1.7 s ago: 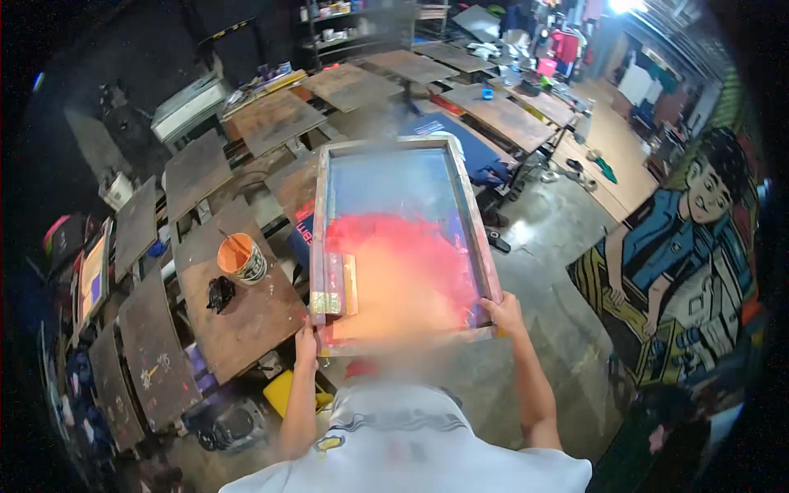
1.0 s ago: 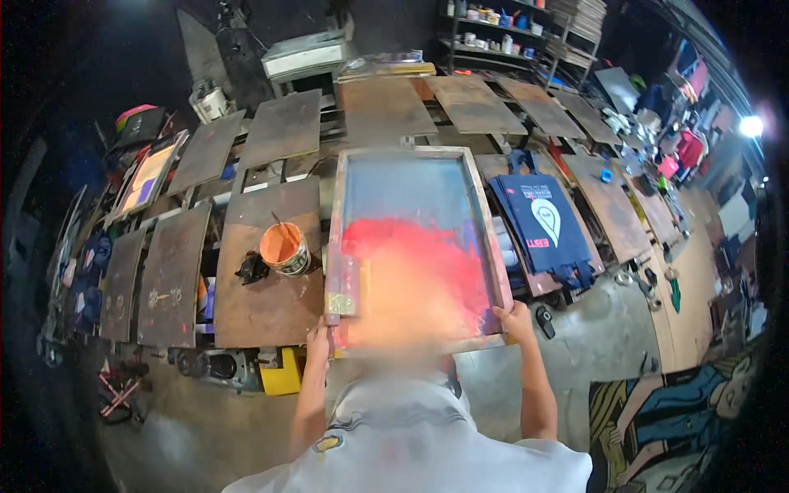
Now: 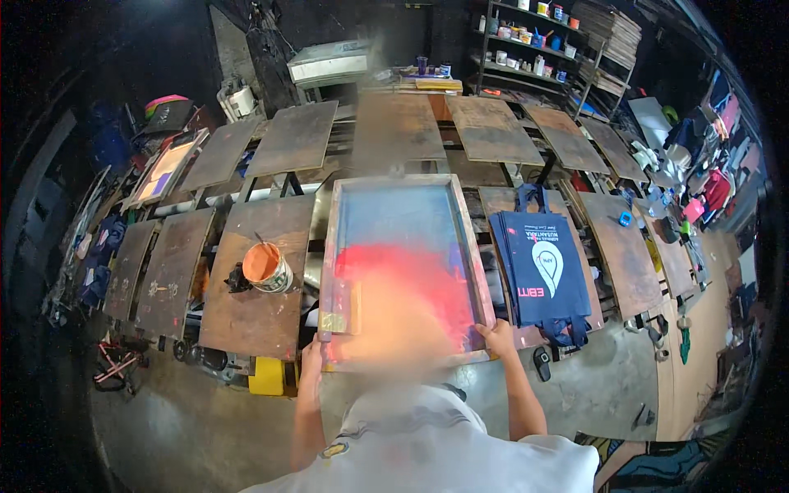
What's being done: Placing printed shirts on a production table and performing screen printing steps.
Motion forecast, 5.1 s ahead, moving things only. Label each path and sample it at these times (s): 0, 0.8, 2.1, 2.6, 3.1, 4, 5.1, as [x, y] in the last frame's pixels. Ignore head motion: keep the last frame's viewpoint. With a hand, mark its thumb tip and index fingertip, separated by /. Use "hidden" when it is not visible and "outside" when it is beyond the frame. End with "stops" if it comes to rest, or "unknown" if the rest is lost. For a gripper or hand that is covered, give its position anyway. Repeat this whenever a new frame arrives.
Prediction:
ink stirring stick: [264, 245] [264, 245] [264, 245] [264, 245] [266, 256] [248, 226] [330, 241]
left hand: [315, 334]/[328, 343] [312, 337]/[319, 339] [304, 339]/[305, 342] [266, 307]/[251, 291] [275, 296]/[255, 273] [270, 311]/[259, 295] [265, 326]/[258, 314]
right hand: [477, 328]/[488, 329] [474, 328]/[486, 329] [476, 323]/[490, 325] [301, 264]/[308, 249] [273, 243]/[271, 235] [275, 220]/[275, 212] [353, 263]/[346, 264]

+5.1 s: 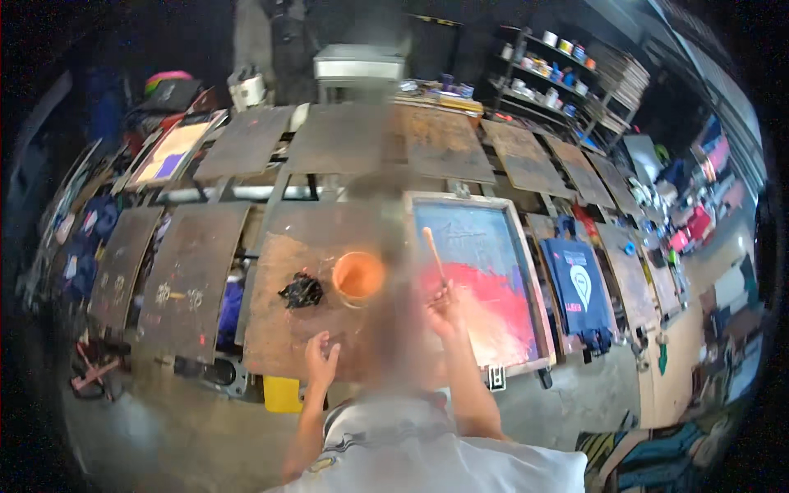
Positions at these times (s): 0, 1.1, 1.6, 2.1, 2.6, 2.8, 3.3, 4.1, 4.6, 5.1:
wooden squeegee: [439, 319] [439, 319] [439, 319] [439, 319] [439, 319] [439, 319] [439, 319] [465, 304] [484, 354] [478, 358]
ink stirring stick: [436, 258] [491, 348] [474, 347] [486, 344] [496, 313] [469, 285] [375, 266] [371, 274] stops
left hand: [338, 347]/[327, 334] [414, 343]/[396, 324] [410, 340]/[399, 329] [409, 341]/[395, 330] [413, 341]/[400, 331] [416, 344]/[405, 329] [385, 358]/[375, 344] [427, 338]/[424, 321] [465, 387]/[465, 363] [465, 382]/[459, 366]
right hand: [454, 280]/[447, 281] [513, 341]/[513, 355] [497, 339]/[497, 347] [513, 334]/[511, 344] [530, 308]/[529, 321] [513, 281]/[508, 296] [384, 253]/[401, 252] [479, 322]/[481, 313] [509, 364]/[506, 356] [492, 374]/[483, 361]

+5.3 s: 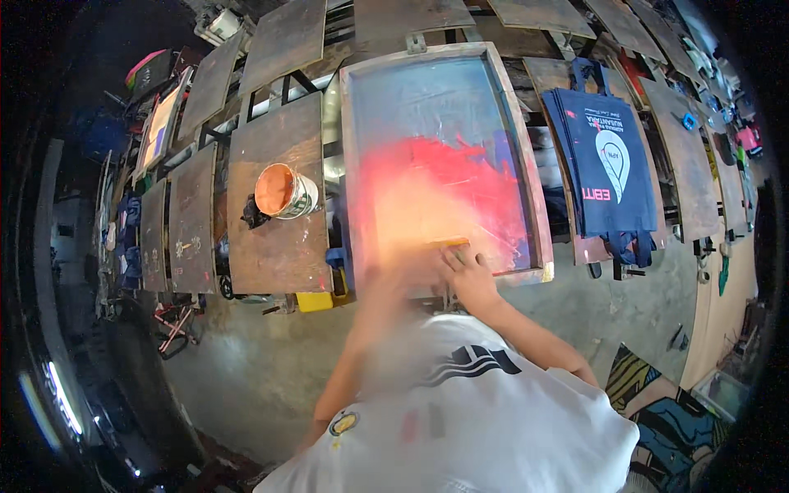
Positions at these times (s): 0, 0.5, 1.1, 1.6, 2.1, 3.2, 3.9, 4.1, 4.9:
wooden squeegee: [425, 256] [434, 267] [433, 263] [431, 261] [430, 253] [446, 212] [402, 210] [397, 210] [402, 249]
left hand: [407, 294]/[404, 271] [408, 291]/[409, 270] [416, 284]/[415, 263] [413, 291]/[412, 270] [411, 274]/[408, 255] [432, 209]/[429, 194] [394, 214]/[387, 199] [381, 212]/[371, 201] [387, 263]/[374, 247]
right hand: [452, 280]/[439, 263] [457, 282]/[446, 265] [467, 275]/[453, 258] [463, 273]/[449, 256] [462, 262]/[447, 244] [458, 242]/[469, 230] [429, 231]/[434, 214] [424, 228]/[428, 212] [435, 243]/[430, 231]

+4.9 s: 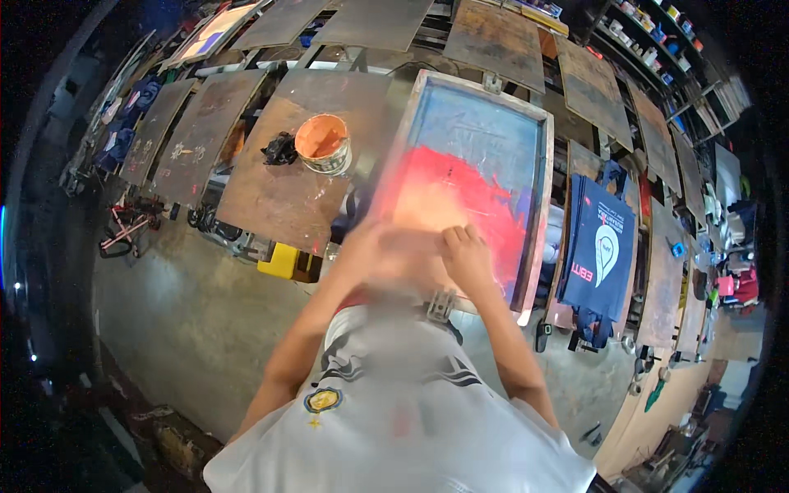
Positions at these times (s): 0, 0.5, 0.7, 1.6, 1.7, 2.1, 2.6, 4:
wooden squeegee: [414, 243] [410, 264] [410, 269] [413, 259] [414, 269] [416, 249] [419, 249] [407, 263]
left hand: [397, 250]/[392, 230] [385, 284]/[383, 268] [385, 285]/[384, 267] [389, 271]/[392, 254] [389, 275]/[394, 259] [394, 266]/[390, 249] [398, 270]/[394, 254] [382, 283]/[377, 267]
right hand: [443, 251]/[443, 239] [432, 284]/[427, 269] [431, 285]/[428, 267] [437, 281]/[435, 263] [438, 286]/[437, 273] [435, 271]/[433, 253] [438, 274]/[436, 250] [428, 278]/[422, 264]

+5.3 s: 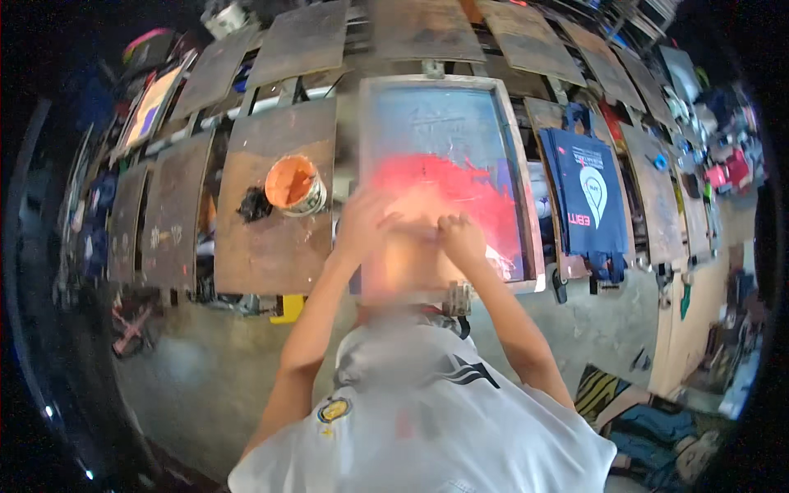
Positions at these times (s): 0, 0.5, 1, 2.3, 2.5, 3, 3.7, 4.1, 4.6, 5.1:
wooden squeegee: [417, 228] [443, 225] [430, 232] [403, 246] [408, 275] [413, 276] [403, 266] [409, 275] [402, 279] [399, 258]
right hand: [441, 233]/[444, 226] [460, 240]/[460, 237] [452, 248]/[449, 239] [428, 250]/[426, 246] [433, 280]/[429, 276] [433, 286]/[435, 271] [428, 272]/[426, 269] [433, 280]/[431, 276] [433, 282]/[432, 279] [433, 262]/[432, 257]

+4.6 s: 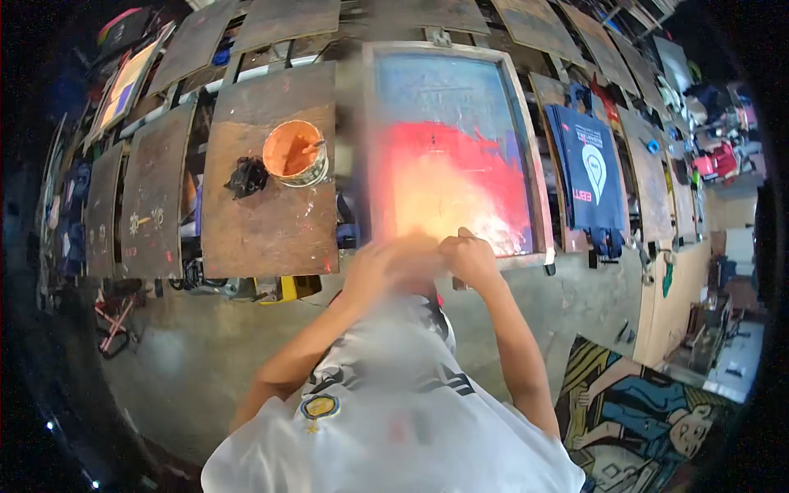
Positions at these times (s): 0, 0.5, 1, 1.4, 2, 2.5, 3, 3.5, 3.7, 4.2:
wooden squeegee: [417, 255] [412, 233] [412, 199] [429, 235] [428, 192] [466, 177] [396, 197] [476, 169] [470, 167] [404, 169]
left hand: [409, 272]/[397, 255] [401, 242]/[394, 228] [395, 210]/[392, 191] [405, 244]/[401, 225] [408, 192]/[406, 169] [450, 182]/[459, 153] [401, 208]/[377, 197] [459, 170]/[472, 142] [454, 168]/[472, 142] [402, 168]/[383, 144]
right hand: [448, 257]/[445, 254] [445, 237]/[444, 232] [443, 214]/[446, 204] [453, 247]/[451, 232] [446, 218]/[453, 200] [472, 204]/[485, 193] [424, 193]/[412, 175] [478, 202]/[491, 192] [479, 195]/[488, 190] [428, 171]/[431, 152]

